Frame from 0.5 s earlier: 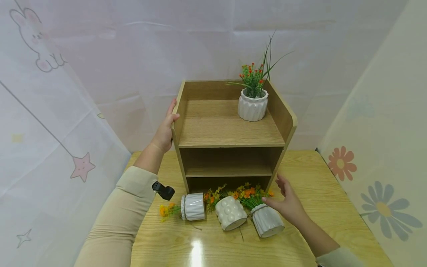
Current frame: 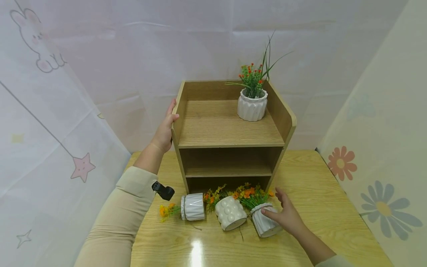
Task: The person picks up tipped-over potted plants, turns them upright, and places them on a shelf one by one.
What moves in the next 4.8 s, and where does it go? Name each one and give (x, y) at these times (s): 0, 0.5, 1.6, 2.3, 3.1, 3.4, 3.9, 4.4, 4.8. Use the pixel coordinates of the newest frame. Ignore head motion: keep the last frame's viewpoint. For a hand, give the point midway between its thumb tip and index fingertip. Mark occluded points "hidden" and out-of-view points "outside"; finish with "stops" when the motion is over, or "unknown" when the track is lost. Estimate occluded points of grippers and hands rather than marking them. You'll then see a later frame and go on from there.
ribbed white pot with yellow and orange flowers: (266, 220) (265, 219) (265, 219) (267, 219) (271, 220) (272, 222) (274, 224) (273, 223) (270, 220)
right hand: (274, 200) (273, 209) (271, 212) (274, 213) (280, 218) (282, 221) (283, 224) (282, 223) (280, 220)

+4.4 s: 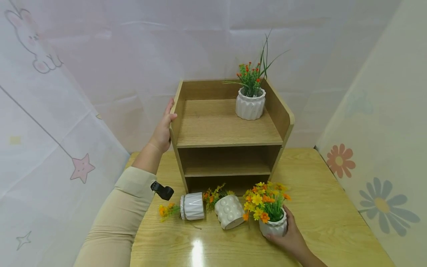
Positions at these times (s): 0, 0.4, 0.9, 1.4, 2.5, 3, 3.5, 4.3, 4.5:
ribbed white pot with yellow and orange flowers: (272, 221) (270, 218) (270, 218) (270, 218) (272, 214) (271, 203) (267, 193) (264, 168) (264, 162)
right hand: (281, 221) (279, 218) (279, 218) (279, 221) (279, 215) (279, 203) (275, 191) (273, 166) (274, 160)

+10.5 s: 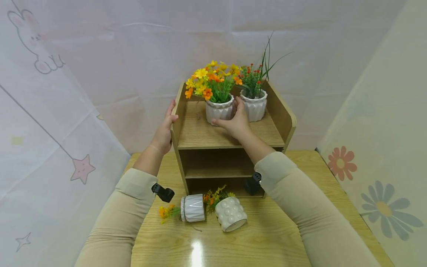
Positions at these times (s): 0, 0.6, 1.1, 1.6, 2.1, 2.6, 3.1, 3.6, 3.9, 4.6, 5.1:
right hand: (229, 107) (233, 113) (236, 122) (237, 132) (237, 145) (237, 160) (236, 174) (236, 186) (236, 193) (237, 202) (235, 208)

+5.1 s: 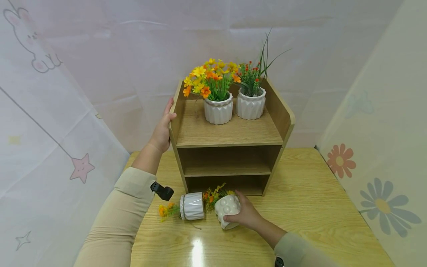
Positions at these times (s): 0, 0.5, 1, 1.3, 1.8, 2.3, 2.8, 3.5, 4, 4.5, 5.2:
bumpy white pot with yellow flowers: (229, 211) (228, 211) (228, 211) (228, 211) (228, 211) (228, 211) (230, 214) (234, 216) (236, 218) (241, 219) (245, 223)
right hand: (234, 206) (233, 208) (234, 208) (234, 208) (235, 208) (235, 209) (238, 211) (241, 215) (245, 218) (250, 219) (255, 221)

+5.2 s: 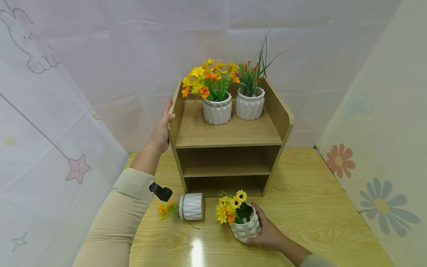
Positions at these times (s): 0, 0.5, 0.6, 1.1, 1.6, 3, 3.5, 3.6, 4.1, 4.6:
bumpy white pot with yellow flowers: (244, 223) (243, 219) (243, 218) (241, 217) (241, 218) (242, 217) (242, 211) (242, 210) (243, 201) (244, 192)
right hand: (254, 221) (252, 218) (251, 217) (249, 216) (249, 217) (247, 218) (248, 211) (248, 209) (251, 198) (251, 189)

